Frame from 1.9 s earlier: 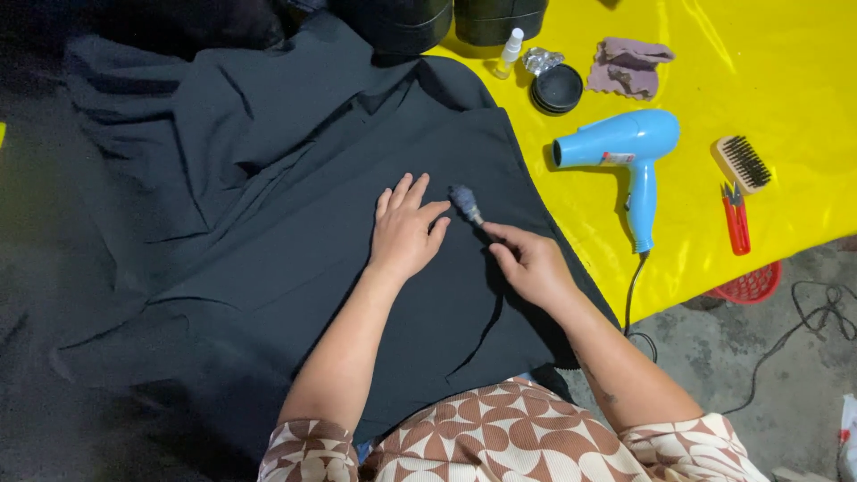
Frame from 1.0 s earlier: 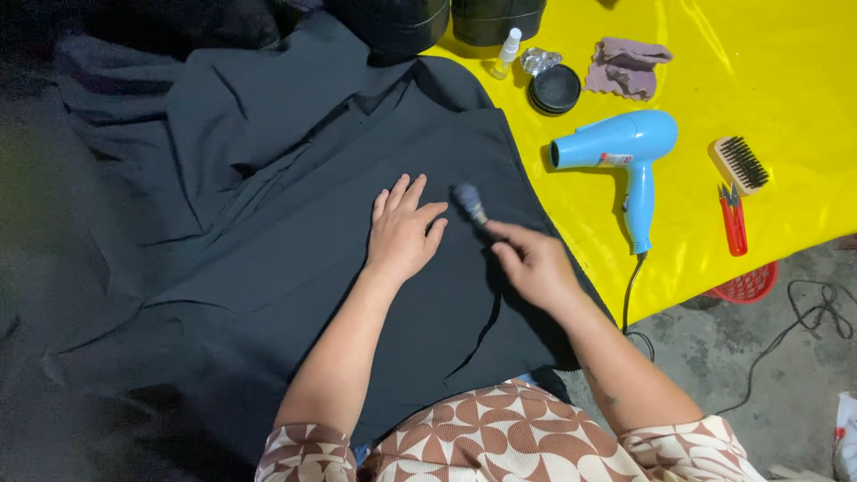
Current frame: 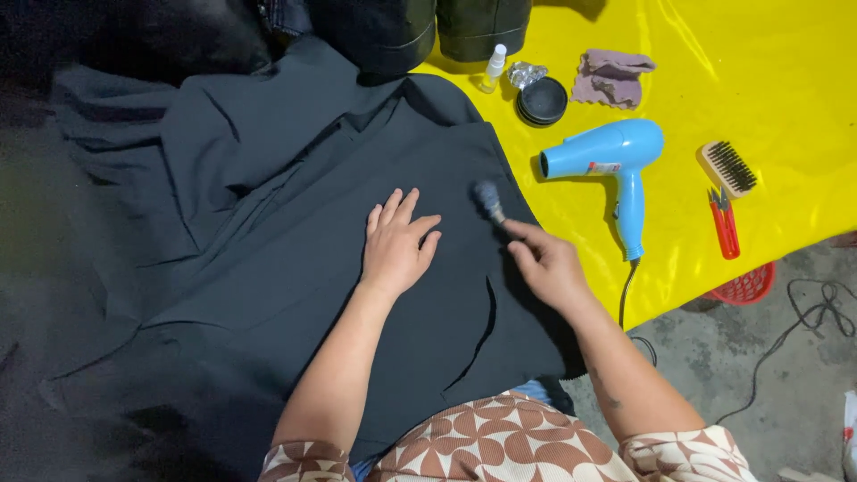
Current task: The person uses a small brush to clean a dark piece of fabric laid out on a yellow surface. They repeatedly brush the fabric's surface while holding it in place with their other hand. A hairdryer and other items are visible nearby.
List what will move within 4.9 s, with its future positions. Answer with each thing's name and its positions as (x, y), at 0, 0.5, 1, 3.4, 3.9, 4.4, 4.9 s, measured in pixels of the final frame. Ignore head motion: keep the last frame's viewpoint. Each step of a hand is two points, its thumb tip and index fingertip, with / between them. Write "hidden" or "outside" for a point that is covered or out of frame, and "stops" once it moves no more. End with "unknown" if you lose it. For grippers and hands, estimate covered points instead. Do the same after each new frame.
small brush with a blue-gray padded head: (493, 208) (499, 202) (501, 202) (492, 213) (518, 203) (504, 208) (478, 223)
left hand: (436, 233)/(437, 220) (435, 232)/(436, 220) (434, 233)/(435, 221) (417, 468)/(387, 424) (450, 276)/(435, 236) (447, 288)/(431, 247) (448, 288)/(432, 247)
right hand: (513, 243)/(502, 221) (517, 241)/(506, 220) (520, 239)/(510, 218) (518, 255)/(508, 226) (538, 250)/(528, 223) (527, 250)/(516, 228) (511, 262)/(497, 239)

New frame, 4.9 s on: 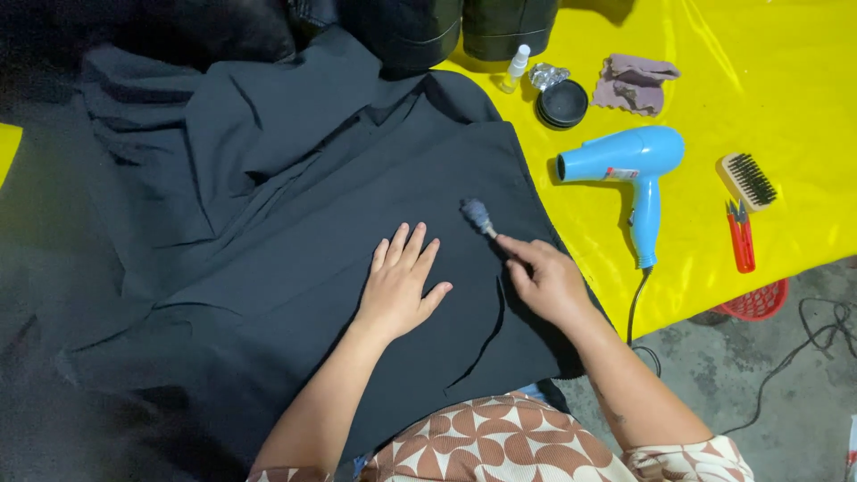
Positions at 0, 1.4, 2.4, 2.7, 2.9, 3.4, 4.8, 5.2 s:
small brush with a blue-gray padded head: (482, 222) (517, 203) (507, 208) (487, 214) (483, 219) (463, 228) (514, 203) (489, 215)
right hand: (514, 263)/(500, 239) (534, 252)/(524, 224) (530, 254)/(520, 227) (511, 259)/(501, 231) (512, 261)/(499, 236) (495, 270)/(484, 249) (534, 249)/(524, 224) (517, 258)/(507, 234)

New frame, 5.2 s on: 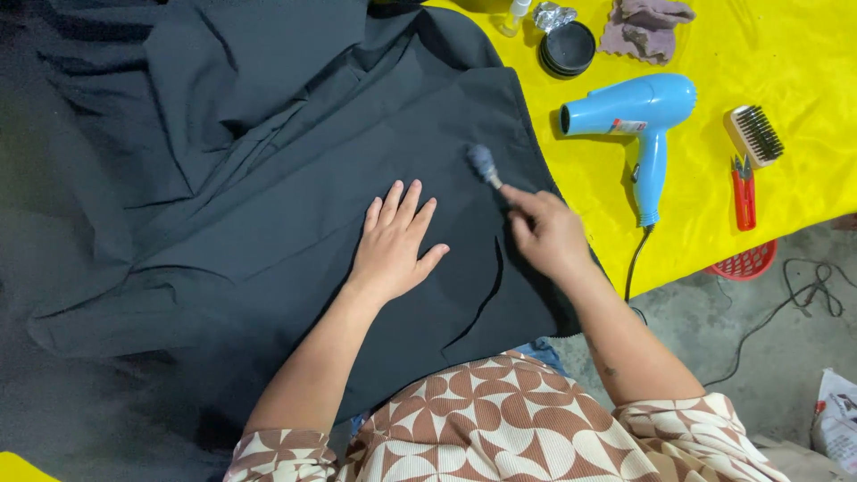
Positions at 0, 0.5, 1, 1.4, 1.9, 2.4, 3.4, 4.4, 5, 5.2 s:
small brush with a blue-gray padded head: (487, 170) (474, 178) (450, 192) (508, 160) (508, 169) (508, 167) (482, 177) (452, 195) (459, 192) (501, 172)
right hand: (516, 215)/(506, 190) (508, 222)/(498, 200) (490, 231)/(479, 211) (528, 208)/(520, 182) (528, 210)/(526, 193) (527, 210)/(524, 198) (506, 219)/(496, 192) (485, 235)/(474, 211) (489, 233)/(482, 210) (523, 215)/(514, 190)

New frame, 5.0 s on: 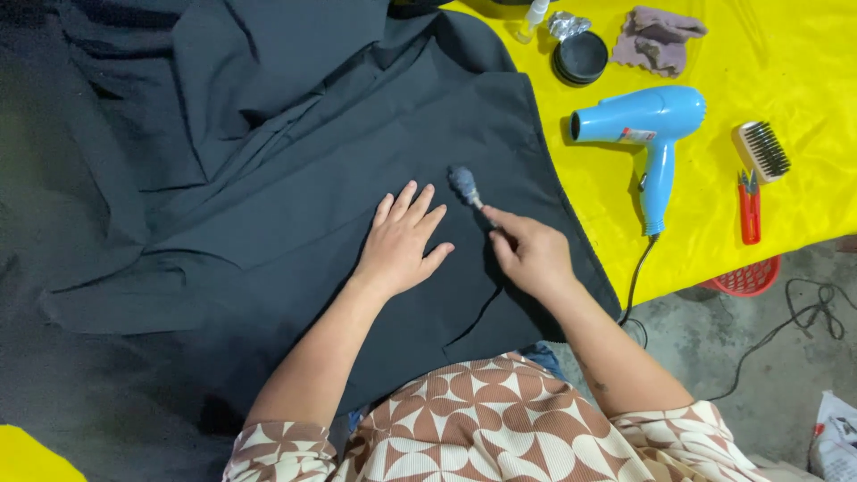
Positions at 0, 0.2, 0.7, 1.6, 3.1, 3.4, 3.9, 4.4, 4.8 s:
small brush with a blue-gray padded head: (469, 191) (511, 174) (492, 176) (520, 170) (461, 193) (522, 166) (503, 176) (491, 186) (484, 186)
right hand: (497, 233)/(490, 210) (531, 217)/(523, 193) (516, 218)/(508, 193) (535, 214)/(529, 188) (494, 231)/(484, 208) (537, 210)/(532, 185) (525, 218)/(518, 193) (517, 225)/(511, 202) (509, 224)/(503, 200)

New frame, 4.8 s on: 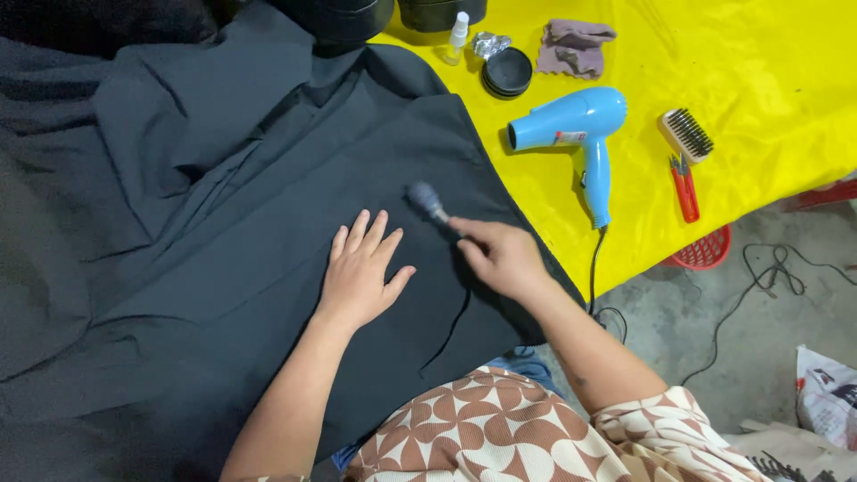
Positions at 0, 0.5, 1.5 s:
small brush with a blue-gray padded head: (433, 206) (452, 189) (469, 171)
right hand: (463, 239)/(453, 217) (479, 226)/(468, 203) (492, 212)/(484, 189)

